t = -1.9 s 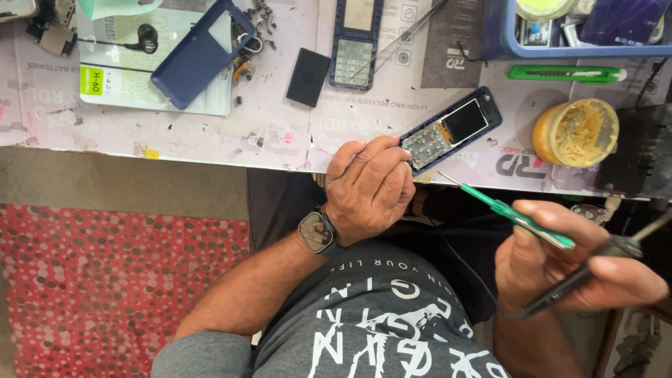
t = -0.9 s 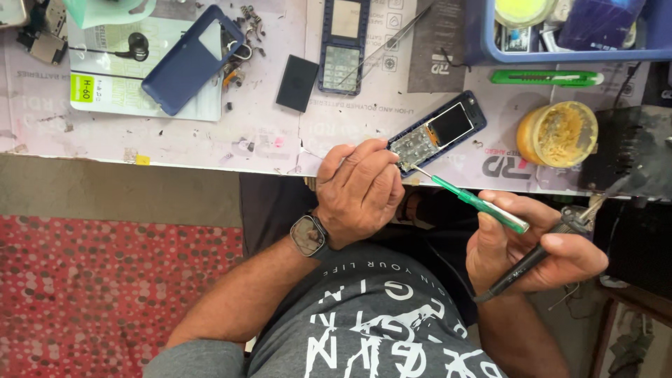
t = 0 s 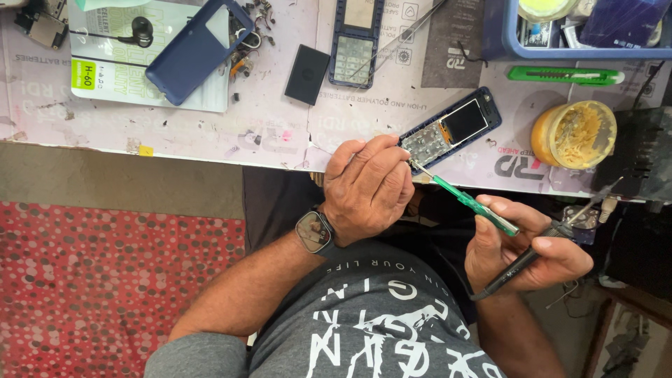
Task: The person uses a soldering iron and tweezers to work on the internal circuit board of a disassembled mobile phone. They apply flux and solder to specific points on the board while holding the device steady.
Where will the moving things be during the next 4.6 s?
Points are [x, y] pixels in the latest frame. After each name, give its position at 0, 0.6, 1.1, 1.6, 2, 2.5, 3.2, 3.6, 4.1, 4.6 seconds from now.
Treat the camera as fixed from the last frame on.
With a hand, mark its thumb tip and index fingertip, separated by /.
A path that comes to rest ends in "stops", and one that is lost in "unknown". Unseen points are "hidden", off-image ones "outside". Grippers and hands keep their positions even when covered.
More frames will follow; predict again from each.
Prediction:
green-handled screwdriver: [466, 198] [472, 203] [456, 205] [436, 210] [497, 217] [512, 123] [523, 130] stops
black soldering iron: [544, 242] [552, 250] [529, 257] [493, 274] [565, 299] [533, 184] [529, 196] [534, 194] [641, 268] [620, 229]
opened blue phone with exposed circuit board: [449, 130] [448, 129] [448, 130] [446, 131] [445, 132] [444, 131] [446, 133] [445, 136] [438, 134] [431, 136]
right hand: [487, 220]/[541, 232] [492, 225]/[546, 242] [469, 228]/[522, 247] [446, 233]/[478, 264] [489, 243]/[540, 282] [502, 158]/[535, 175] [553, 211]/[534, 194] [563, 206]/[541, 192] [617, 263]/[654, 255] [598, 211]/[635, 213]

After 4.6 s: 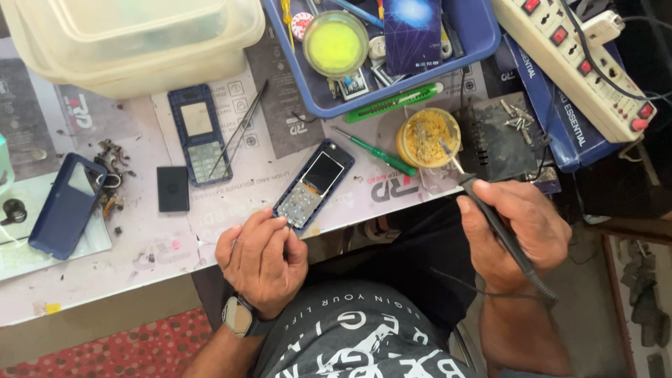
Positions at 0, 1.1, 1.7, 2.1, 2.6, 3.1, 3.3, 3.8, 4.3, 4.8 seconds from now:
black soldering iron: [485, 207] [512, 149] [436, 135] [443, 147] [592, 208] [625, 254] [637, 264] [635, 260] [465, 140] [493, 166]
left hand: [282, 226]/[284, 228] [290, 244]/[276, 233] [289, 243]/[278, 236] [289, 248]/[275, 239] [449, 167]/[454, 160] [455, 128]/[448, 130] [462, 138]/[456, 137] [448, 128]/[460, 118] [400, 146]/[411, 127] [448, 160]/[440, 145]
right hand: [464, 197]/[489, 189] [463, 145]/[488, 136] [405, 137]/[418, 122] [416, 136]/[431, 130] [517, 188]/[562, 200] [567, 254]/[606, 243] [593, 269]/[613, 247] [581, 251]/[614, 241] [431, 146]/[447, 143] [444, 166]/[468, 166]

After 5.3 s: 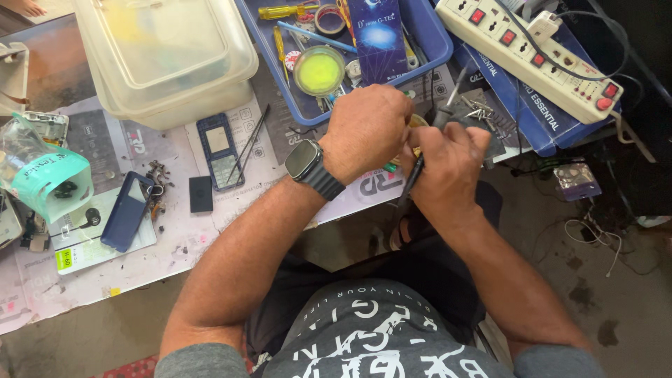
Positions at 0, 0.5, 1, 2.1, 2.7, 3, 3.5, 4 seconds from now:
black soldering iron: [433, 136] [445, 119] [483, 120] hidden [454, 200] [440, 196] stops
left hand: [402, 127]/[400, 121] [397, 119]/[396, 119] [395, 117]/[392, 119] [397, 121]/[397, 121] [389, 118]/[389, 117] [387, 120]/[386, 118] [390, 124]/[388, 123] [393, 125]/[392, 121]
right hand: [399, 141]/[414, 137] [407, 131]/[422, 121] [432, 145]/[443, 123] unknown

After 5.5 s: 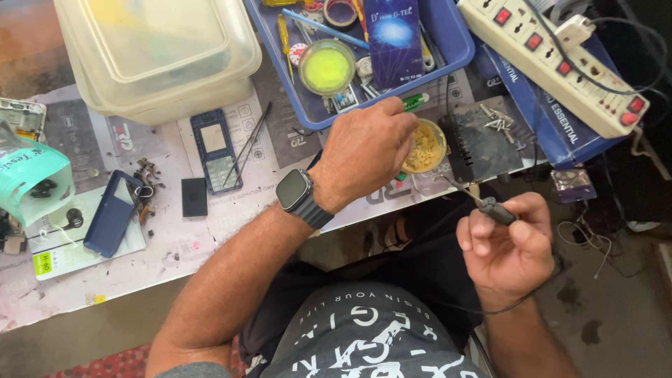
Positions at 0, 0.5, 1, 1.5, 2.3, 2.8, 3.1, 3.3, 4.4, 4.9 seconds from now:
black soldering iron: [500, 213] [443, 246] [384, 239] [370, 231] [363, 223] [361, 223] [360, 223] stops
left hand: [411, 135]/[411, 127] [281, 196]/[272, 193] [304, 239]/[292, 229] [299, 235]/[292, 227] [295, 241]/[295, 229] stops
right hand: [515, 229]/[510, 211] [434, 250]/[442, 226] [376, 244]/[374, 225] [361, 231]/[359, 221] [357, 223]/[351, 214] [355, 225]/[349, 216] [353, 225]/[349, 214] [355, 224]/[349, 215] [353, 222]/[349, 214] [348, 222]/[346, 215]

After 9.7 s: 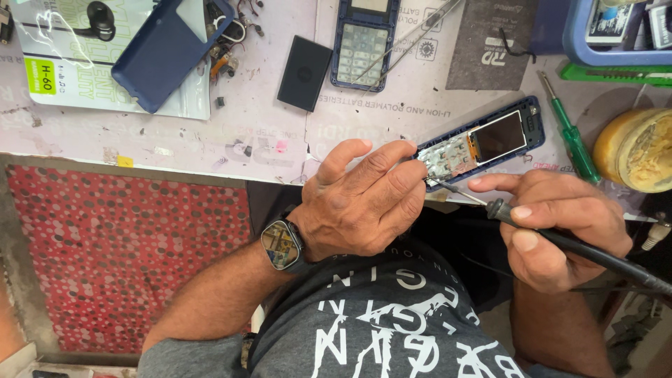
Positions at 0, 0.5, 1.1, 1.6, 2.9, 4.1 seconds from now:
black soldering iron: [542, 232] [538, 232] [560, 231] [567, 291] outside [657, 294]
left hand: [408, 198]/[418, 188] [407, 197]/[416, 188] [396, 197]/[411, 195] [369, 201]/[384, 198] [382, 157]/[393, 157] [525, 242]/[534, 235]
right hand: [528, 222]/[523, 208] [523, 223]/[521, 208] [550, 227]/[551, 208] [565, 303]/[582, 271] [661, 373]/outside [571, 270]/[645, 288]

